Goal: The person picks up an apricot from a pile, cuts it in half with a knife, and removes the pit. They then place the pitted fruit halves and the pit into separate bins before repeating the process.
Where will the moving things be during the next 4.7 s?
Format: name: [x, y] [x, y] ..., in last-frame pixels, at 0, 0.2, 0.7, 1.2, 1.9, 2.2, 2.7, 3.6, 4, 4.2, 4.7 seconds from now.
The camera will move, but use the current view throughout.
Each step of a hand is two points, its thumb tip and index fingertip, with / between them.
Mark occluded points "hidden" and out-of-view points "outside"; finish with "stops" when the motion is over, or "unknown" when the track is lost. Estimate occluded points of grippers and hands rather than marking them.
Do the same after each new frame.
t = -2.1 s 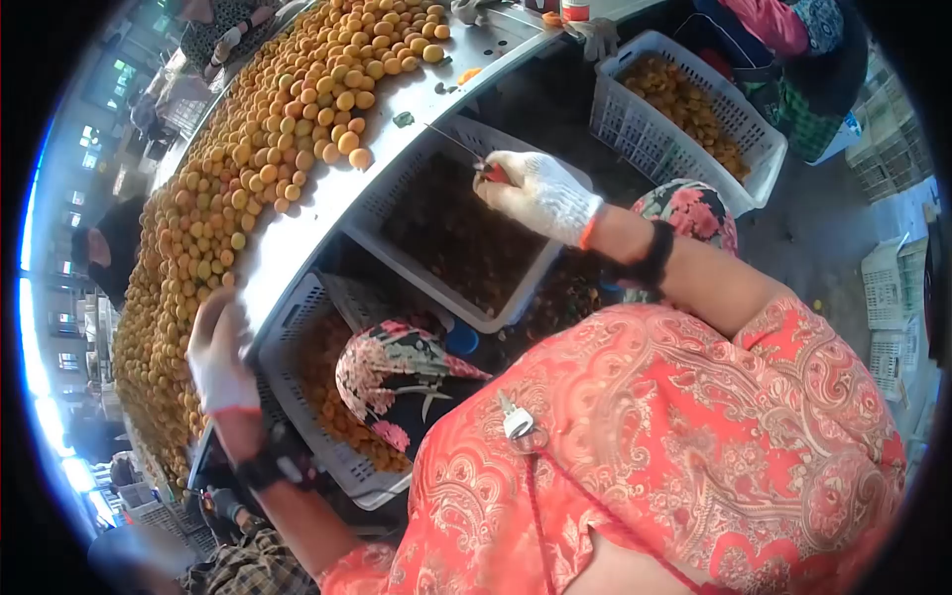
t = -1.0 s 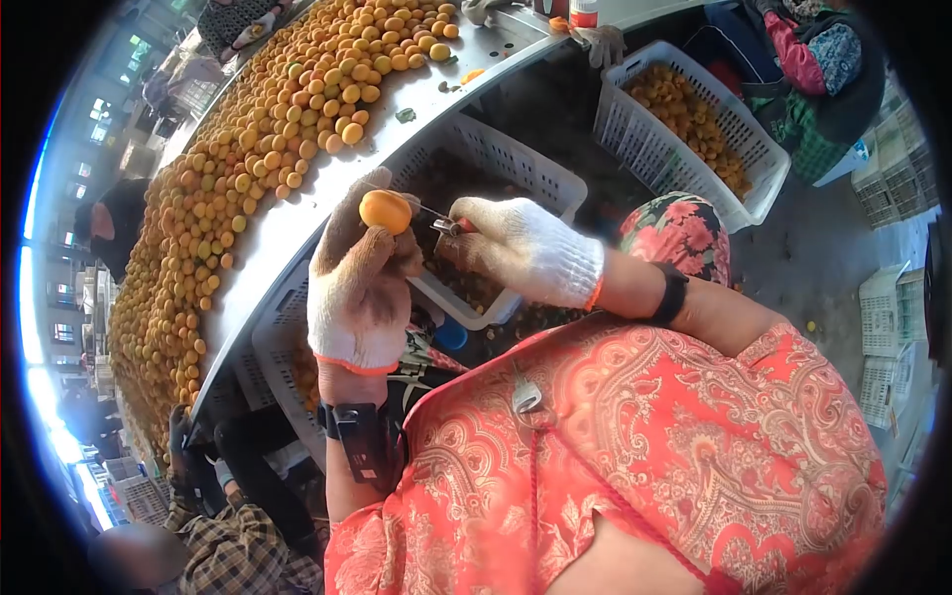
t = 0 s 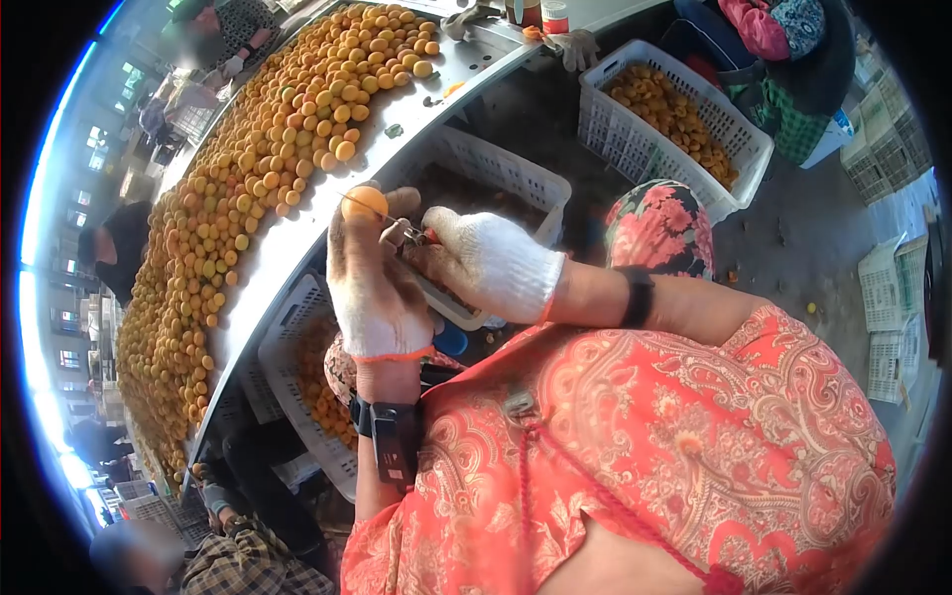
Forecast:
red-handled knife: [409, 232] [414, 232] [413, 225] [416, 230] [436, 152] [418, 208] [435, 171] [403, 231] [525, 100] [569, 76] [570, 99]
orange apricot: [364, 207] [380, 208] [381, 206] [382, 199] [413, 216] [404, 226] [418, 220] [414, 300] [421, 263] [455, 257] [470, 251]
left hand: [351, 212]/[380, 193] [355, 212]/[395, 197] [384, 217]/[375, 195] [383, 212]/[378, 186] [362, 212]/[402, 185] [355, 218]/[381, 202] [421, 227]/[413, 196] [421, 252]/[423, 208] [425, 264]/[423, 212] [452, 254]/[449, 220] [486, 248]/[470, 216]
right hand: [415, 255]/[432, 247] [418, 256]/[426, 250] [419, 252]/[428, 242] [419, 261]/[435, 254] [425, 212]/[433, 210] [420, 250]/[418, 213] [427, 222]/[427, 213] [433, 238]/[424, 217] [444, 135]/[461, 165] [490, 68]/[492, 147] [488, 79]/[494, 150]

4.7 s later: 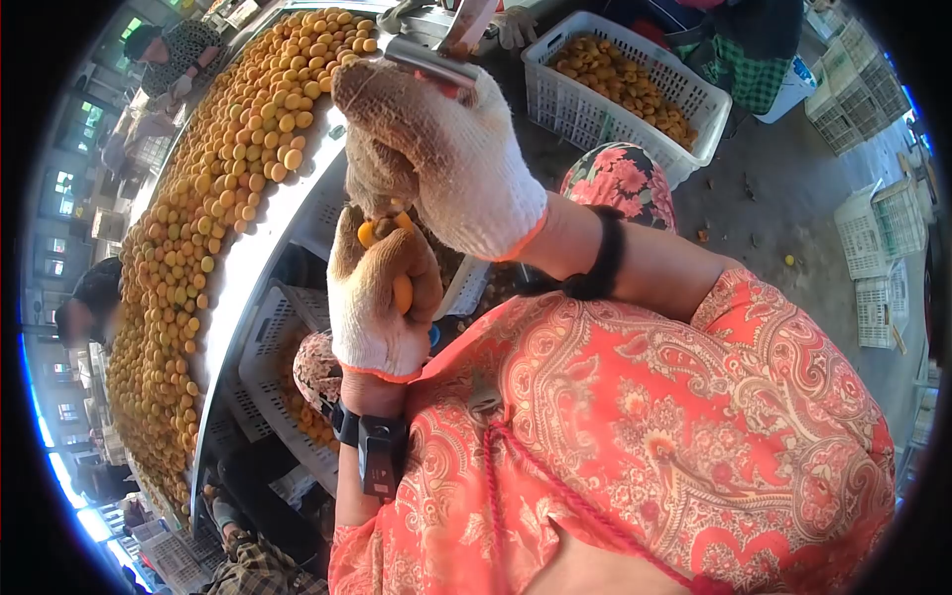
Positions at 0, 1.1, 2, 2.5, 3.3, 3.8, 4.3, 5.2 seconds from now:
red-handled knife: [443, 62] [411, 110] [422, 118] [441, 131] [371, 177] [359, 215] [349, 226] [371, 207]
orange apricot: [385, 238] [324, 273] hidden hidden hidden hidden hidden hidden
orange apricot: hidden hidden hidden hidden [307, 185] [293, 205] [283, 218] [341, 187]
left hand: [410, 234]/[394, 204] [302, 239]/[329, 228] [232, 324]/[211, 303] [296, 164]/[284, 146] [314, 204]/[306, 162] [304, 218]/[286, 178] [293, 220]/[268, 194] [301, 183]/[333, 167]
right hand: [352, 63]/[376, 131] [371, 134]/[390, 154] [385, 140]/[400, 160] [416, 144]/[430, 165] [369, 202]/[387, 199] [356, 243]/[383, 237] [349, 259]/[378, 249] [367, 229]/[382, 214]

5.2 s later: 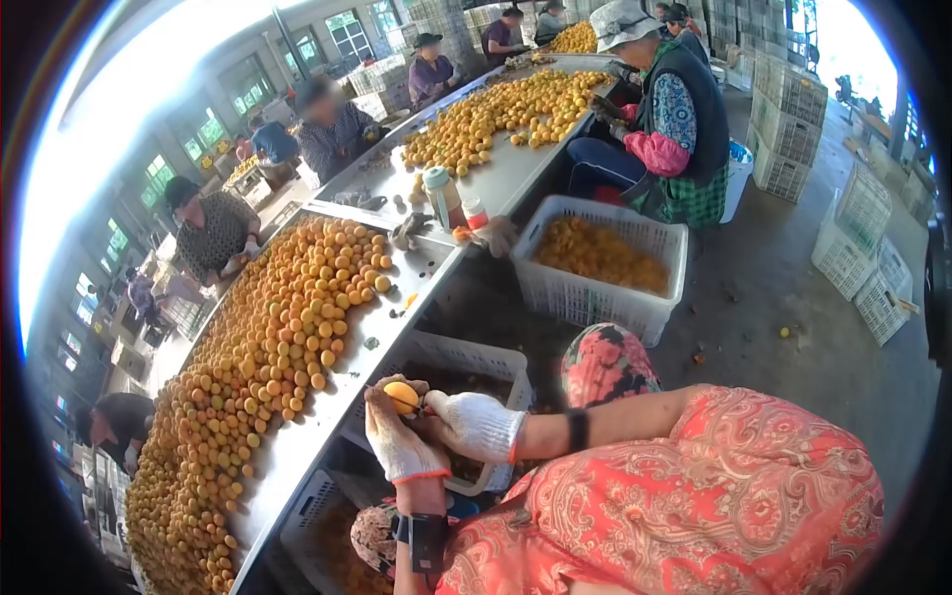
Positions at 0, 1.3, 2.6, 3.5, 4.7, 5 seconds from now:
red-handled knife: [421, 409] [410, 408] [413, 399] [456, 316] [424, 360] [441, 360]
orange apricot: [400, 397] [389, 398] [402, 412] [461, 436] [315, 503] hidden
left hand: [373, 394]/[392, 382] [370, 399]/[394, 389] [403, 428]/[416, 406] [424, 411]/[455, 412] [292, 485]/[297, 481] [246, 504]/[245, 498]
right hand: [421, 424]/[428, 414] [423, 422]/[419, 400] [408, 426]/[409, 398] [412, 330]/[425, 359] [425, 390]/[431, 361] [439, 386]/[446, 376]

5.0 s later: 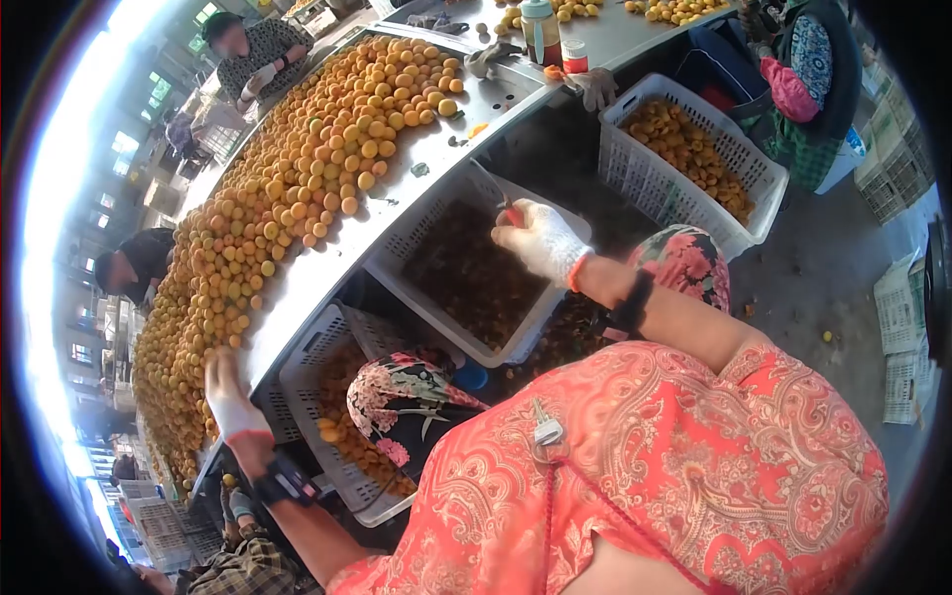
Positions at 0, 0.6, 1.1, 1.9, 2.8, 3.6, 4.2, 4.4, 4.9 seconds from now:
red-handled knife: [503, 205] [520, 215] [514, 196] [425, 271] [439, 263] [445, 269] [462, 242] [449, 230] [432, 248]
orange apricot: hidden hidden [338, 177] [381, 268] [395, 248] [414, 249] [401, 263] [408, 264] [424, 266]
left hand: [235, 353]/[236, 344] [351, 181]/[339, 170] [344, 179]/[340, 170] [385, 289]/[367, 243] [375, 258]/[393, 242] [387, 249]/[416, 235] [359, 258]/[405, 248] [459, 265]/[482, 257] [432, 270]/[477, 268]
right hand: [492, 236]/[503, 226] [517, 235]/[527, 233] [510, 216]/[519, 216] [435, 309]/[448, 300] [445, 296]/[462, 273] [446, 299]/[462, 280] [451, 278]/[463, 247] [448, 256]/[467, 232] [443, 281]/[460, 259]

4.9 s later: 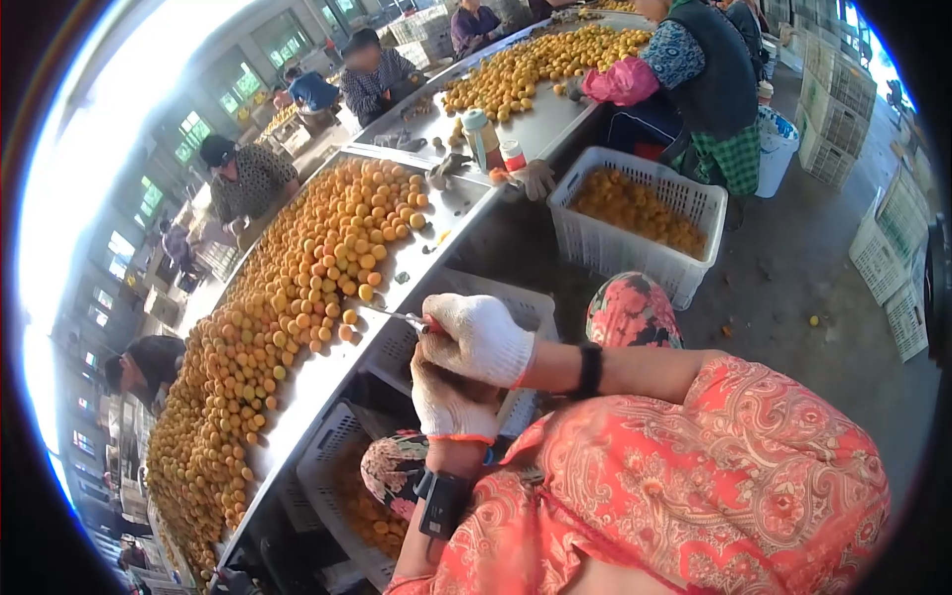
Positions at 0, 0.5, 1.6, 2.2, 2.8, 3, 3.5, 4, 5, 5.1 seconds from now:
red-handled knife: [415, 320] [436, 297] [469, 246] [469, 248] [462, 238] [459, 244] [454, 235] [453, 235] [424, 325] [416, 344]
orange apricot: [413, 341] [425, 342] [436, 364] [455, 362] [447, 357] [448, 352] [452, 355] [453, 358] [447, 372] [436, 389]
left hand: [417, 336]/[448, 331] [406, 337]/[427, 323] [408, 346]/[439, 330] [458, 360]/[453, 338] [463, 357]/[456, 337] [462, 354]/[461, 333] [457, 351]/[463, 334] [463, 348]/[459, 326] [427, 342]/[440, 342] [419, 358]/[431, 360]
right hand: [426, 341]/[435, 326] [431, 319]/[438, 308] [441, 268]/[445, 286] [428, 256]/[430, 289] [431, 241]/[437, 278] [426, 256]/[435, 284] [417, 253]/[423, 276] [421, 245]/[431, 273] [437, 345]/[437, 330] [429, 358]/[429, 343]

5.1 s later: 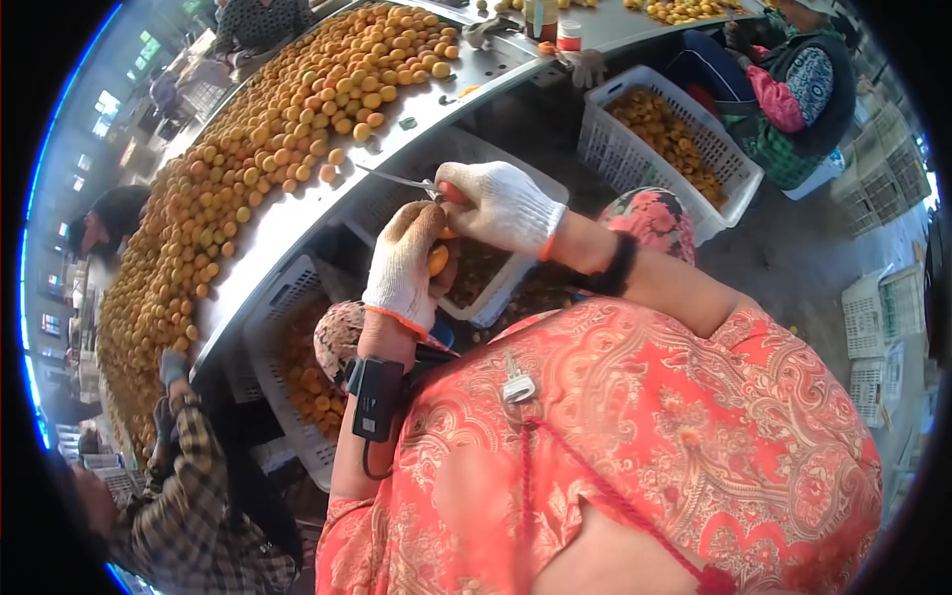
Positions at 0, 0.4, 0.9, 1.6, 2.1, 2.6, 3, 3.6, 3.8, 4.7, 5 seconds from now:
red-handled knife: [428, 187] [413, 206] [470, 164] [472, 179] [429, 164] [431, 202] [425, 211] [435, 201] [429, 202] [454, 150] [414, 150]
orange apricot: [440, 250] [428, 264] [285, 316] hidden hidden hidden hidden hidden hidden hidden hidden
yellow apricot: [336, 156] [336, 156] [336, 156] [339, 155] [382, 156] [388, 181] [383, 186] [396, 174] [387, 180] [397, 180] [428, 188]
left hand: [431, 205]/[443, 212] [421, 214]/[434, 221] [278, 303]/[282, 301] [338, 162]/[340, 149] [375, 163]/[377, 143] [391, 191]/[384, 168] [374, 189]/[380, 170] [366, 175]/[390, 162] [366, 172]/[383, 162] [381, 179]/[396, 173] [435, 201]/[405, 156]
right hand: [441, 208]/[444, 190] [431, 228]/[418, 205] [477, 183]/[482, 173] [472, 192]/[481, 189] [435, 178]/[438, 181] [434, 223]/[452, 223] [425, 236]/[443, 236] [438, 217]/[444, 210] [434, 221]/[443, 216] [444, 172]/[453, 182] [420, 168]/[430, 176]

